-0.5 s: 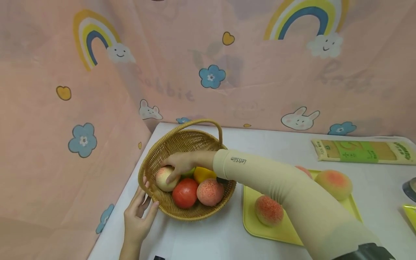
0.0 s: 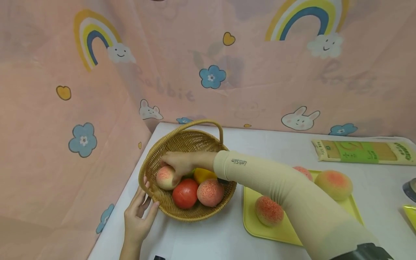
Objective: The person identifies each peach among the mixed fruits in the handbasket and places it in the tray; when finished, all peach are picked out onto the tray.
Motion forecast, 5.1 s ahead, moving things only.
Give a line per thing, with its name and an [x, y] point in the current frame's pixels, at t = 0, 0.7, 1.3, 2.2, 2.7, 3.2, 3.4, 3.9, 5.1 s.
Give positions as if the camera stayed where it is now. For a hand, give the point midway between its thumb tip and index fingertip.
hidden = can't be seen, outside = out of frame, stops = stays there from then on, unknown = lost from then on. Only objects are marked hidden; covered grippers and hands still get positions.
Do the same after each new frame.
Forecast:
pink and cream peach: [166, 178] [168, 166] [187, 165] [277, 184] [304, 205] [307, 212] [307, 214] stops
right hand: [173, 175] [176, 166] [194, 165] [282, 182] [308, 202] [313, 210] [312, 212] [314, 207] [225, 177]

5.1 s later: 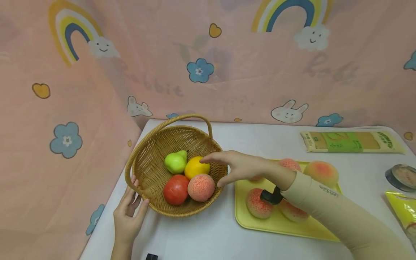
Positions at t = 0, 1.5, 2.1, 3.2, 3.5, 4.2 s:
pink speckled peach: [202, 188] [199, 178] [247, 165] [329, 199] [330, 204] [330, 207]
right hand: [215, 173] [204, 178] [251, 164] [334, 196] [335, 199] [335, 201]

